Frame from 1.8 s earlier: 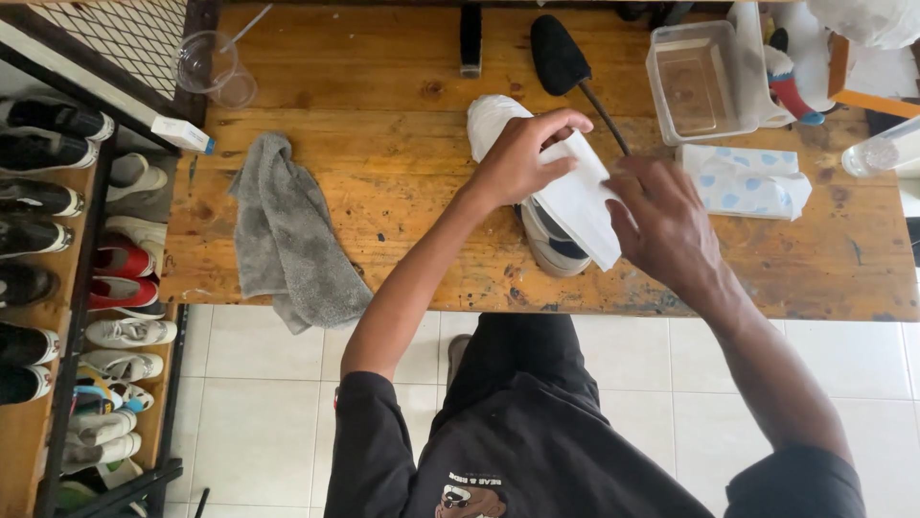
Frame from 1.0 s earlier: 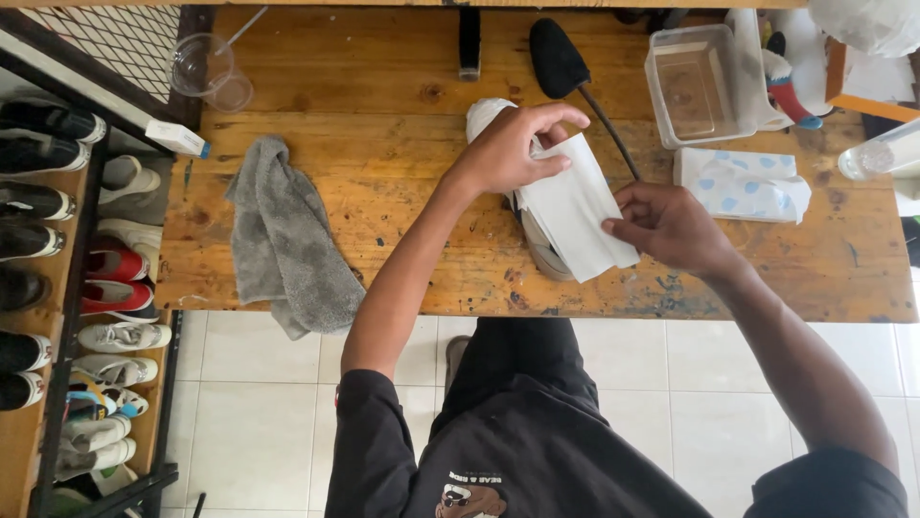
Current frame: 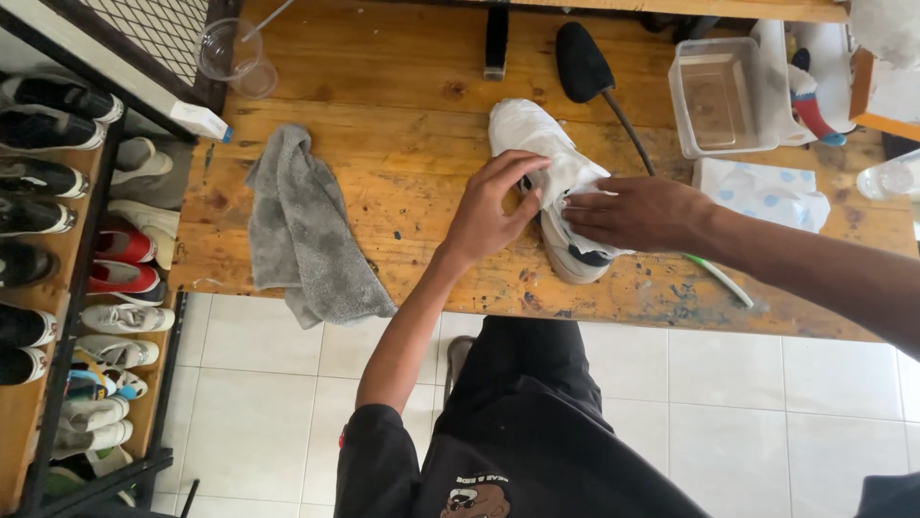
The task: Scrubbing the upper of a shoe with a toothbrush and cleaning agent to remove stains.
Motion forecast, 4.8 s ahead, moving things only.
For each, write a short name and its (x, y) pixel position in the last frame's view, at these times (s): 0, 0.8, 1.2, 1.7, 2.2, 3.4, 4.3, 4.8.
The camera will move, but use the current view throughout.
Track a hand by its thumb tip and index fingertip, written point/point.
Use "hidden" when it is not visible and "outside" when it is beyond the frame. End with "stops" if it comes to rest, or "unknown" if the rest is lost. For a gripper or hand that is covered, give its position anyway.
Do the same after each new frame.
green and white toothbrush: (716, 275) (716, 275) (716, 275) (716, 275) (716, 275) (700, 257) (758, 130) (644, 200)
left hand: (537, 190)/(555, 161) (539, 205)/(559, 177) (546, 216)/(569, 188) (547, 217)/(572, 193) (541, 224)/(566, 199) (580, 223)/(591, 208) (543, 239)/(542, 222) (591, 278)/(592, 241)
right hand: (618, 224)/(572, 226) (628, 206)/(599, 207) (638, 233)/(617, 244) (634, 209)/(608, 211) (630, 211)/(602, 213) (707, 277)/(700, 270) (767, 141)/(767, 136) (664, 215)/(660, 198)

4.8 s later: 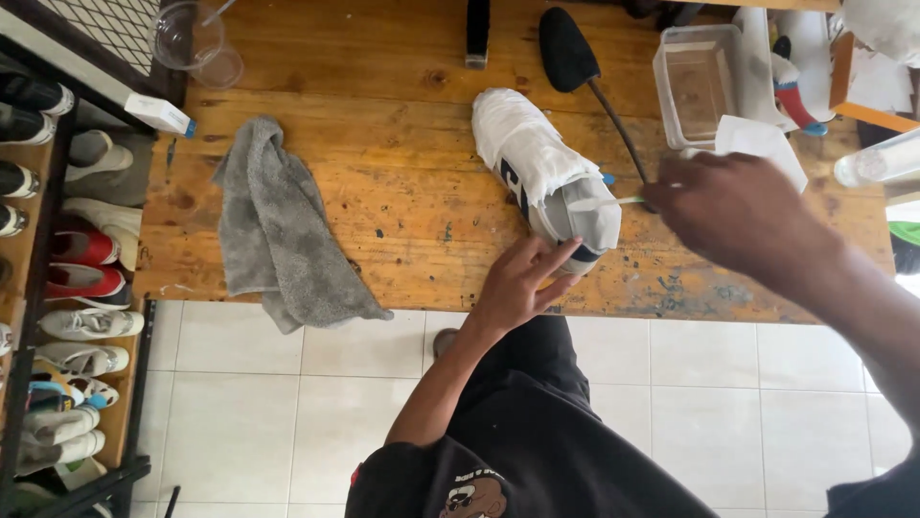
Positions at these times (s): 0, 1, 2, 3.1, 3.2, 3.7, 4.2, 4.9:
green and white toothbrush: (630, 200) hidden (764, 94) hidden hidden hidden (600, 201) (629, 203)
left hand: (576, 277)/(577, 241) (571, 271)/(578, 240) (575, 268)/(577, 236) (569, 269)/(572, 236) (568, 270)/(575, 237) (569, 270)/(573, 238) (569, 212)/(563, 152) (536, 186)/(552, 156)
right hand: (648, 213)/(644, 196) (627, 192)/(637, 205) (784, 104)/(773, 103) (631, 194)/(631, 175) (632, 208)/(628, 210) (653, 203)/(635, 178) (638, 205)/(628, 187) (648, 206)/(635, 190)

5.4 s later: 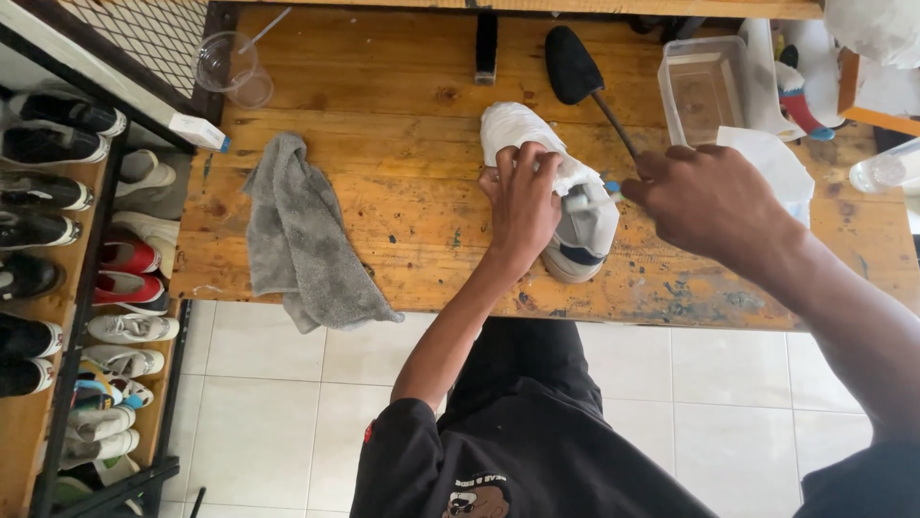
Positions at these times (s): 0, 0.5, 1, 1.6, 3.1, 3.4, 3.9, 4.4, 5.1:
green and white toothbrush: (609, 199) (607, 183) (602, 179) (598, 184) (747, 117) (745, 144) hidden hidden (622, 222)
left hand: (545, 196)/(559, 168) (565, 192)/(564, 171) (555, 191)/(562, 177) (556, 190)/(569, 169) stops
right hand: (654, 195)/(632, 185) (640, 194)/(639, 173) (644, 184)/(635, 192) (643, 187)/(647, 201) (767, 124)/(759, 116) (774, 153)/(767, 134) (628, 197)/(634, 207) (619, 202)/(632, 200) (662, 203)/(628, 211)

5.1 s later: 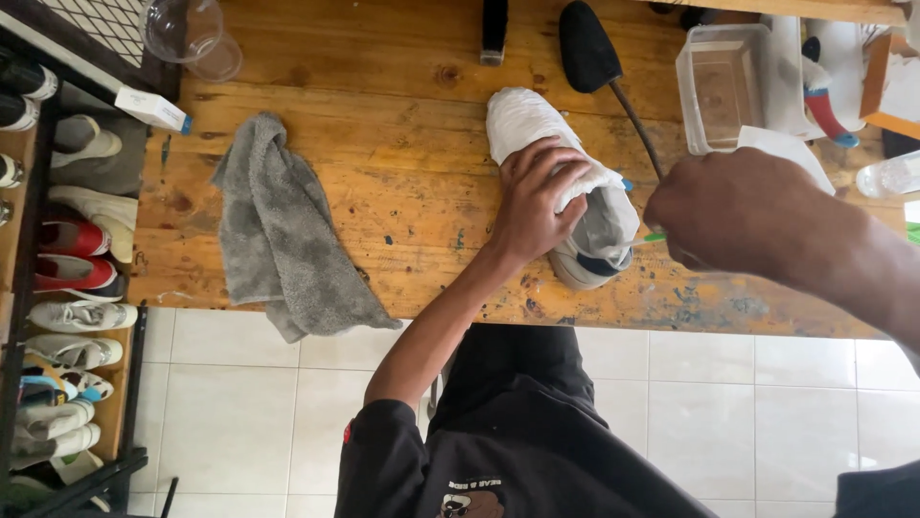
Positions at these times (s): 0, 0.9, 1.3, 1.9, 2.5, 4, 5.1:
green and white toothbrush: (651, 237) (773, 134) (770, 119) (687, 209) (686, 199) (633, 206) (615, 204)
right hand: (700, 222)/(656, 224) (793, 135)/(793, 132) (791, 122)/(786, 114) (725, 215)/(703, 204) (721, 202)/(701, 197) (667, 228)/(664, 229) (607, 225)/(622, 227)

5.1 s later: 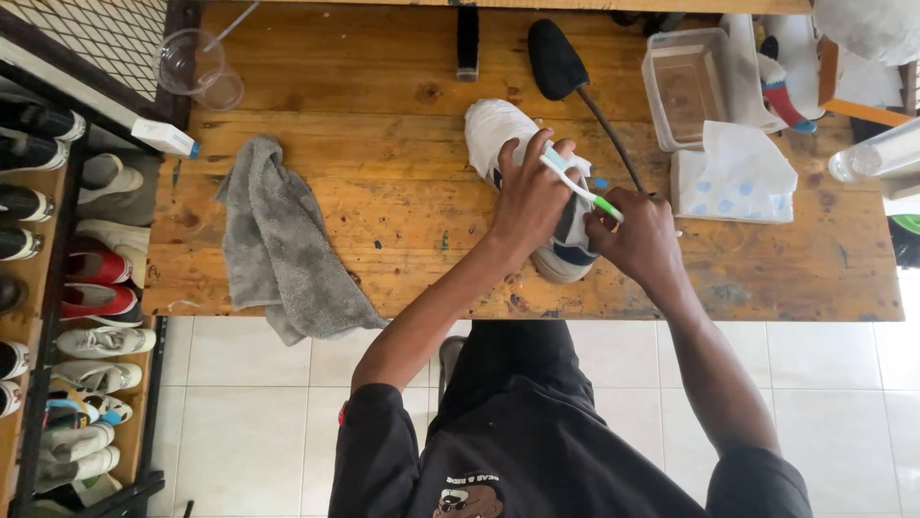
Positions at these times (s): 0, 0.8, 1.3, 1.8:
green and white toothbrush: (594, 199) (590, 189) (620, 167) (637, 185)
right hand: (588, 219)/(602, 221) (577, 215)/(594, 214) (606, 203)/(608, 193) (600, 218)/(614, 221)

